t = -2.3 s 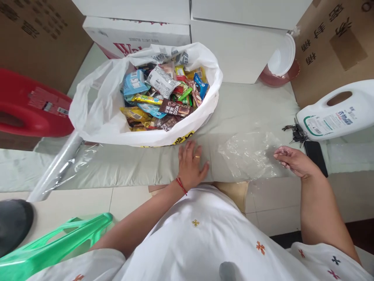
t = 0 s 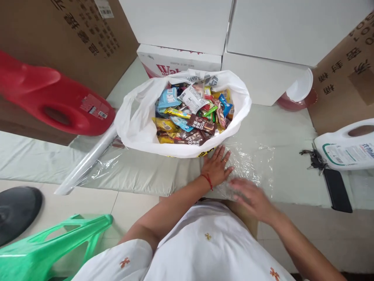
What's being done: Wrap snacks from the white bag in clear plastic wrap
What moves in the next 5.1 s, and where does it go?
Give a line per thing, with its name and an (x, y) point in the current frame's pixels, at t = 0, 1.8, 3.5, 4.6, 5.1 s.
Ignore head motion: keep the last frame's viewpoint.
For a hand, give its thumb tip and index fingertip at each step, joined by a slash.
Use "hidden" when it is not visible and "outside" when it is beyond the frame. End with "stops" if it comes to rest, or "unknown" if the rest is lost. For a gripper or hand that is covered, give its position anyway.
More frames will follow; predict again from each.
yellow and brown snack bars: (192, 119) hidden (237, 163) stops
red sausage stick: hidden (223, 118) hidden (246, 158) (245, 164)
left hand: (232, 167)/(229, 152) (231, 166)/(230, 154) (230, 166)/(231, 153) (219, 165)/(214, 155) (223, 153)/(216, 153)

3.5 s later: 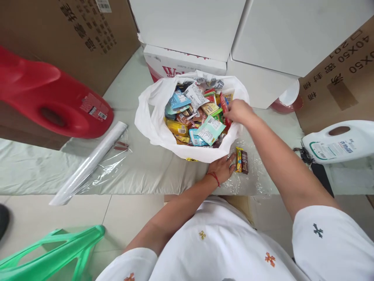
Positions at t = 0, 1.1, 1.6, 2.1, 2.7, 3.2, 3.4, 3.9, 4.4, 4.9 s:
clear plastic wrap sheet: (248, 170) (248, 170) (248, 169) (247, 167) (254, 168) (248, 169) (250, 169) (240, 156) (252, 168) (248, 169)
red sausage stick: hidden (248, 156) (247, 162) (247, 162) (247, 162) (248, 169) (248, 170) (252, 168) stops
left hand: (235, 164)/(235, 153) (226, 164)/(220, 155) (227, 152)/(220, 152) unknown

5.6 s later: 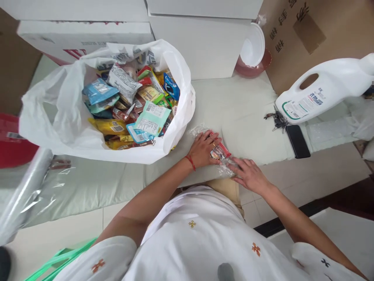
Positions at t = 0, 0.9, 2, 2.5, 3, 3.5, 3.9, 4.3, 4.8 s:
clear plastic wrap sheet: (220, 153) (209, 147) (210, 148) (210, 145) (208, 147) (213, 149) (208, 152) (211, 154) (211, 151)
yellow and brown snack bars: (216, 152) (210, 149) (207, 148) (209, 147) (206, 146) (210, 148) (206, 149) (209, 151) (209, 148)
red sausage stick: (224, 150) (214, 141) (214, 143) (219, 150) (217, 149) (216, 148) (216, 147) stops
left hand: (221, 164)/(221, 140) (209, 156)/(213, 146) (217, 160)/(215, 154) (218, 160)/(217, 155) (217, 159)/(215, 155) (215, 159)/(216, 149) (210, 160)/(215, 160) (200, 165)/(210, 157) (217, 178)/(219, 155)
right hand: (234, 174)/(228, 166) (212, 152)/(214, 153) (215, 154)/(216, 159) (204, 138)/(202, 122) (207, 151)/(206, 151) (221, 149)/(212, 137) (213, 154)/(205, 146) (218, 170)/(209, 153) (221, 161)/(209, 152)

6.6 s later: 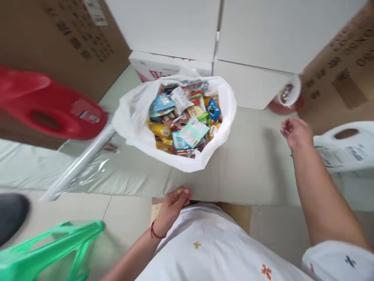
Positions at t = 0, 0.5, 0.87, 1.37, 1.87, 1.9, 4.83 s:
roll of plastic wrap: (80, 162) (81, 161) (82, 159) (95, 197) (173, 190) (180, 192) (209, 184)
clear plastic wrap sheet: hidden hidden hidden hidden (192, 199) (197, 201) (267, 182)
left hand: (190, 189)/(194, 195) (91, 157)/(77, 157) (90, 163)/(82, 162) (125, 209)/(110, 208) (183, 211)/(190, 181) (187, 208)/(195, 179) (214, 159)/(211, 163)
right hand: (288, 116)/(288, 121) (255, 179)/(256, 180) (229, 173)/(229, 174) (166, 209)/(163, 193) (202, 183)/(200, 184) (206, 183)/(203, 184) (246, 161)/(245, 149)

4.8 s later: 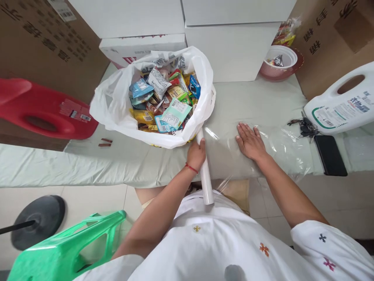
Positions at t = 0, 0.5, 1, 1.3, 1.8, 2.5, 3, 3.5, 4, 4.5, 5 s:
roll of plastic wrap: (203, 164) (128, 200) (116, 179) (109, 166) stops
clear plastic wrap sheet: (260, 152) (242, 161) (260, 147) (257, 145) (244, 143) (237, 145) stops
mint green and blue snack packets: (175, 114) (175, 114) (175, 114) (175, 114) (175, 114) (175, 114) (176, 100) (172, 132) (247, 128) (244, 137) (244, 131)
left hand: (203, 138)/(203, 143) (141, 171)/(136, 179) unknown
right hand: (238, 136)/(237, 125) (239, 137)/(239, 125) (234, 133)/(234, 122) (227, 133)/(227, 122) (251, 126)/(247, 116) (207, 87)/(204, 86) (176, 111)/(175, 103) (172, 133)/(168, 125) (244, 118)/(247, 125) (243, 130)/(250, 134) (236, 125)/(240, 128)

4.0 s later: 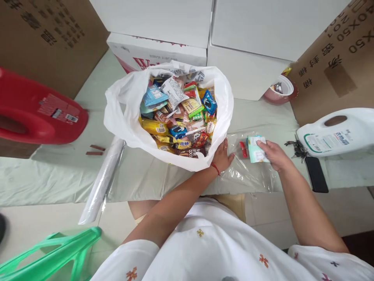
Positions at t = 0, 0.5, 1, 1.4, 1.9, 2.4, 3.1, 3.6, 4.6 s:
mint green and blue snack packets: (257, 149) (250, 155) (255, 152) (250, 151) (244, 153) stops
left hand: (234, 153)/(226, 139) (232, 151)/(226, 138) (232, 151)/(226, 138) (231, 151)/(226, 138) (230, 145)/(227, 134) (243, 132)/(241, 131) (248, 158)/(246, 157) (242, 161)/(246, 157) (242, 160)/(246, 155)
right hand: (256, 140)/(255, 145) (250, 149)/(255, 152) (249, 146)/(250, 148) (245, 144)/(238, 145) (243, 162)/(239, 152) (245, 162)/(243, 152) (247, 164)/(244, 152) (269, 149)/(266, 138) (267, 147)/(268, 145)

